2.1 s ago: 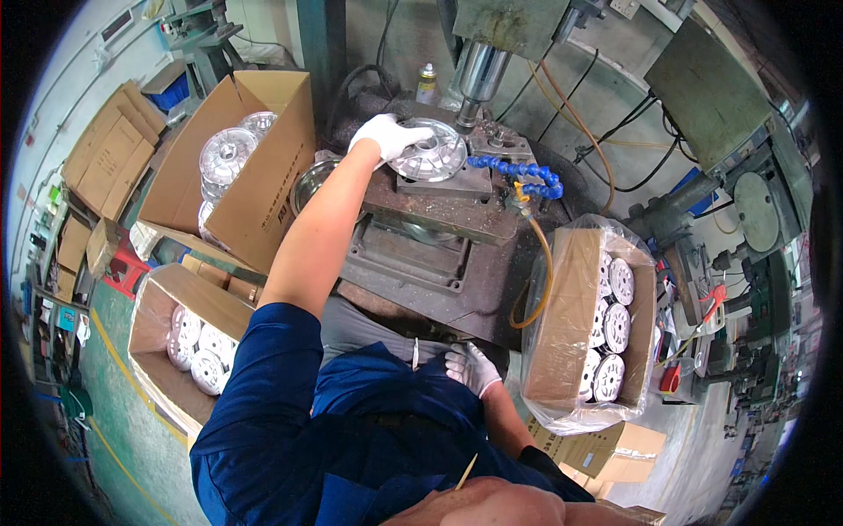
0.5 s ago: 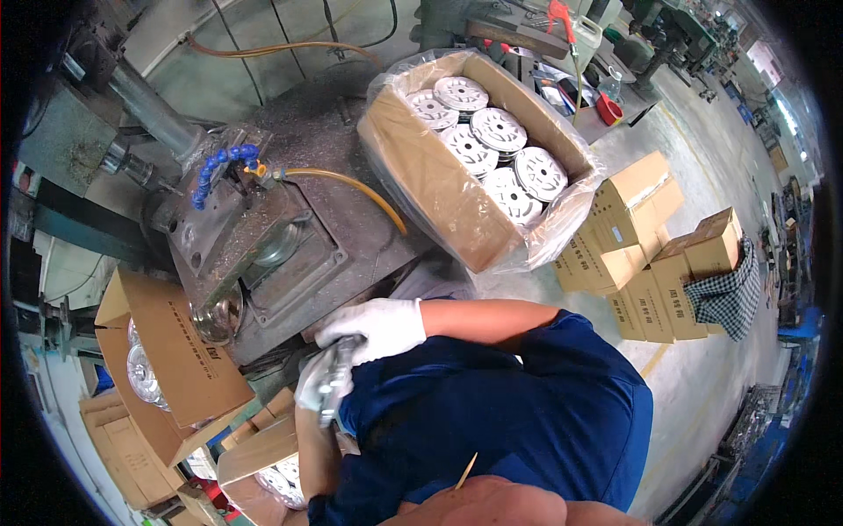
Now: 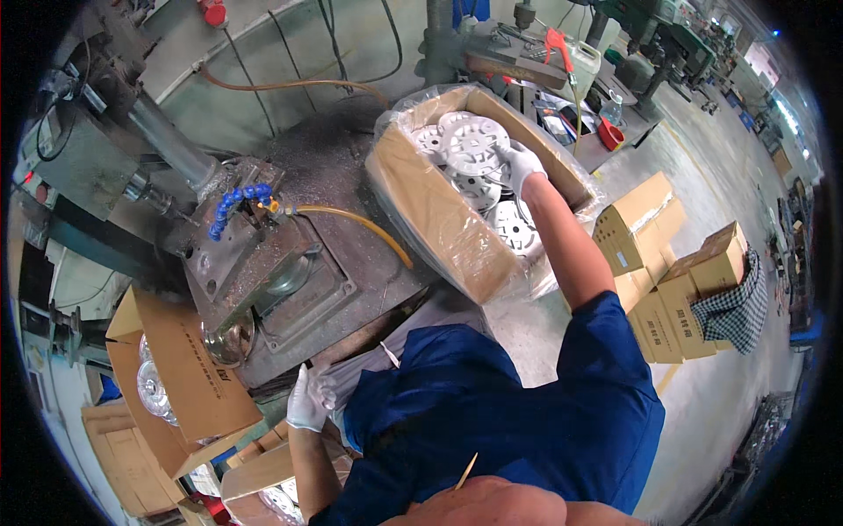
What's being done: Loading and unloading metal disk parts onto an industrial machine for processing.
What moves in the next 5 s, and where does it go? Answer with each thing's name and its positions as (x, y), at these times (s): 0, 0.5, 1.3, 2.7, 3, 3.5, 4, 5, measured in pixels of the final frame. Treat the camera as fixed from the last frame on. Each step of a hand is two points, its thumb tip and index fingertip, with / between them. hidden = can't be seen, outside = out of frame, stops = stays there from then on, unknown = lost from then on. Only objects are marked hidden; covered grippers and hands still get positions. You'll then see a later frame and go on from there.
round silver metal disk: (474, 145) (470, 129) hidden hidden (468, 128) stops
round silver metal disk: hidden hidden (326, 506) (241, 466) (259, 374) (266, 338) (239, 331) (203, 253)
left hand: (297, 366)/(327, 366) (269, 431)/(287, 426) outside/(297, 515) (243, 484)/(237, 471) (244, 390)/(258, 374) (279, 317)/(244, 312) (244, 310)/(224, 308) (206, 236)/(189, 254)
right hand: (497, 148)/(496, 142) (450, 136)/(464, 131) (431, 185)/(426, 181) (332, 376)/(288, 350) (303, 359)/(284, 346) (312, 326)/(306, 320) (298, 319)/(290, 313) (402, 328)/(402, 329)

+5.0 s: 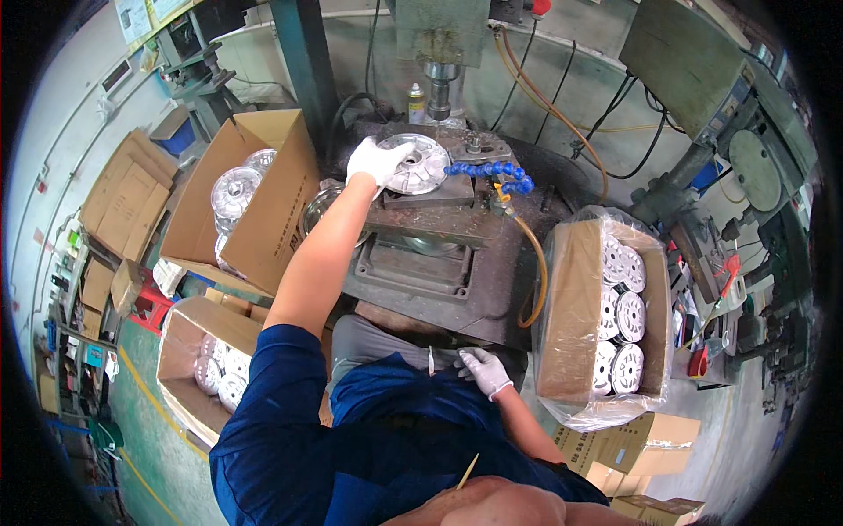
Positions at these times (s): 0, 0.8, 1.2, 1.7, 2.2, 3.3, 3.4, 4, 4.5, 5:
round silver metal disk: (412, 163) (411, 164) (410, 166) (407, 166) hidden (409, 166) (411, 165) (413, 164) (378, 169) (425, 357)
right hand: (462, 355)/(458, 354) (453, 360)/(452, 360) (463, 346)/(452, 353) (465, 347)/(454, 354) (462, 348)/(451, 356) (463, 347)/(452, 352) (464, 347)/(452, 352) (465, 345)/(453, 352) (466, 346)/(454, 351) (427, 365)/(430, 330)

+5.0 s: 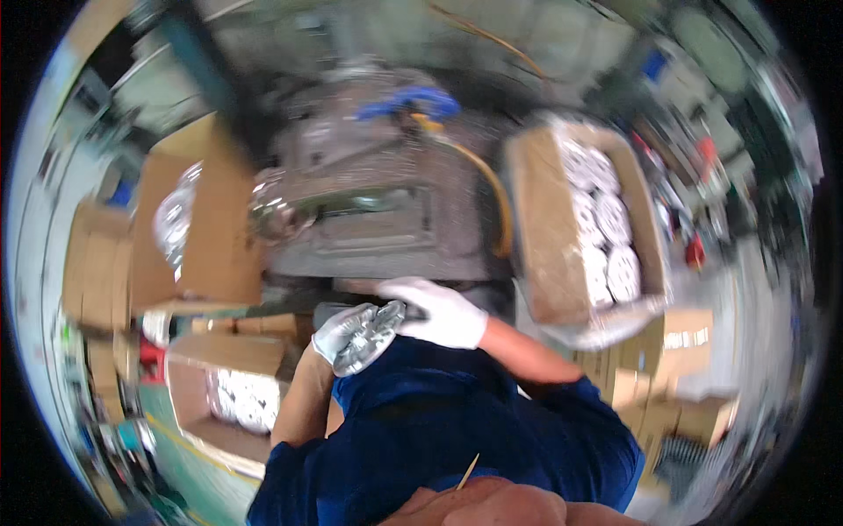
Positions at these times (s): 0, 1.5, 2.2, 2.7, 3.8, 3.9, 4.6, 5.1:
round silver metal disk: (369, 338) hidden hidden hidden (605, 211) stops
round silver metal disk: hidden (280, 425) (315, 416) (299, 429) (366, 278) (374, 255) (356, 260) (317, 137)
left hand: (362, 304)/(373, 309) (203, 392)/(211, 387) (267, 415)/(277, 421) (285, 424)/(284, 431) (345, 328)/(346, 307) (335, 317)/(320, 281) (343, 261)/(309, 212) (311, 130)/(284, 126)
right hand: (404, 330)/(393, 293) (624, 209)/(625, 198) (491, 270)/(489, 256) (479, 276)/(477, 264) (395, 256)/(381, 261) (400, 261)/(390, 249) (381, 254)/(367, 243) (444, 283)/(432, 286)

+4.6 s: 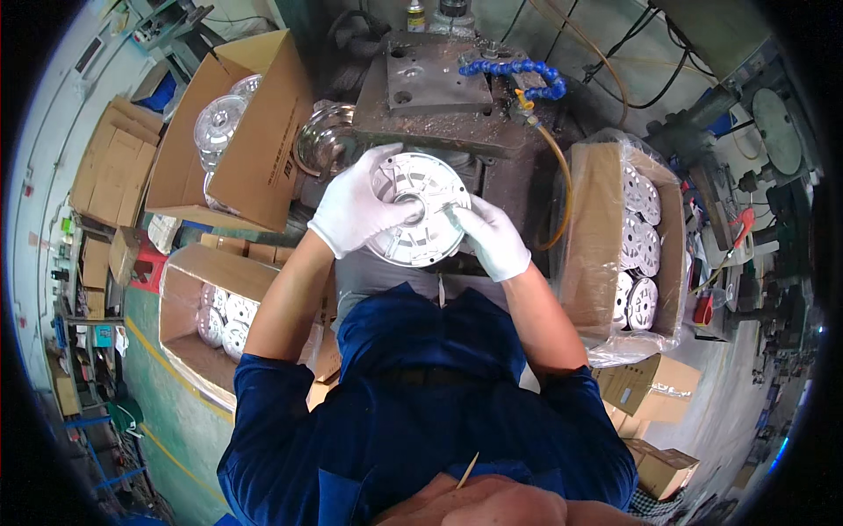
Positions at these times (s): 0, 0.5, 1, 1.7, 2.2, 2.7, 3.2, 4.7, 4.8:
round silver metal disk: (415, 209) (414, 79) (420, 76) stops
left hand: (414, 204)/(393, 145) (412, 69)/(380, 58) (416, 70)/(391, 72) (413, 69)/(380, 62) (422, 66)/(377, 63) (421, 63)/(394, 69) (412, 70)/(389, 70) stops
right hand: (452, 210)/(439, 196) (489, 261)/(474, 260) (492, 270)/(483, 271) (490, 278)/(483, 276) (486, 288)/(482, 290) (469, 285)/(456, 291) (479, 275)/(462, 281) (476, 274)/(459, 287) (476, 274)/(459, 288)

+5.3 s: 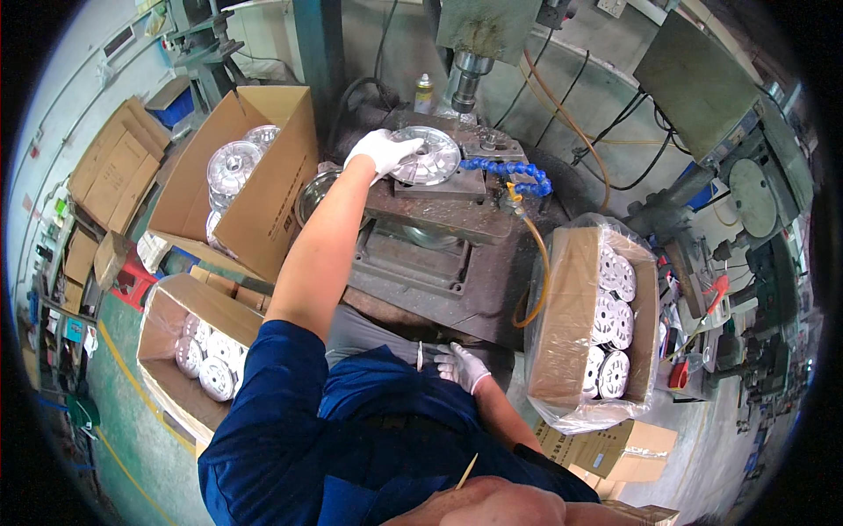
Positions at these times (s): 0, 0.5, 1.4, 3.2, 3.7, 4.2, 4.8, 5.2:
round silver metal disk: (424, 155) (425, 152) (335, 330) hidden hidden hidden hidden hidden
round silver metal disk: (216, 379) (216, 379) (216, 379) hidden (227, 371) (211, 376) (168, 326) (307, 281)
left hand: (420, 144)/(400, 146) (396, 132)/(391, 136) (339, 314)/(351, 316) (271, 323)/(273, 312) (228, 382)/(232, 387) (207, 390)/(205, 387) (169, 346)/(174, 343) (292, 300)/(290, 297)
right hand: (454, 343)/(438, 350) (457, 342)/(439, 350) (439, 361)/(436, 337) (609, 365)/(610, 350) (502, 361)/(509, 346) (505, 352)/(506, 338) (492, 354)/(493, 339) (426, 349)/(423, 313)

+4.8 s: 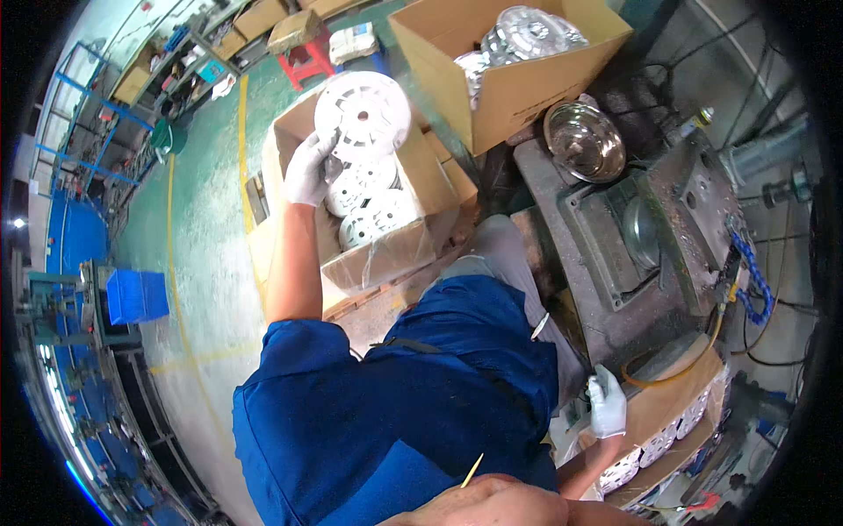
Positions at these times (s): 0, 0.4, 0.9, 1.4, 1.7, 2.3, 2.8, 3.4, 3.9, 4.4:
round silver metal disk: (362, 117) (594, 215) (653, 325) (713, 249) (728, 211) (723, 206) (721, 204) (714, 200) (720, 201) (723, 201)
left hand: (331, 135)/(337, 136) (542, 206)/(535, 199) (610, 302)/(647, 243) (680, 206)/(673, 165) (706, 179)/(693, 135) (704, 175)/(677, 137) (701, 174)/(670, 142) (695, 168)/(671, 138) (701, 172)/(674, 141) (701, 174)/(675, 136)
right hand: (592, 380)/(600, 367) (579, 340)/(597, 307) (616, 320)/(613, 300) (599, 337)/(585, 322) (580, 354)/(570, 343) (578, 349)/(568, 339) (572, 353)/(564, 344) (560, 336)/(543, 327) stops

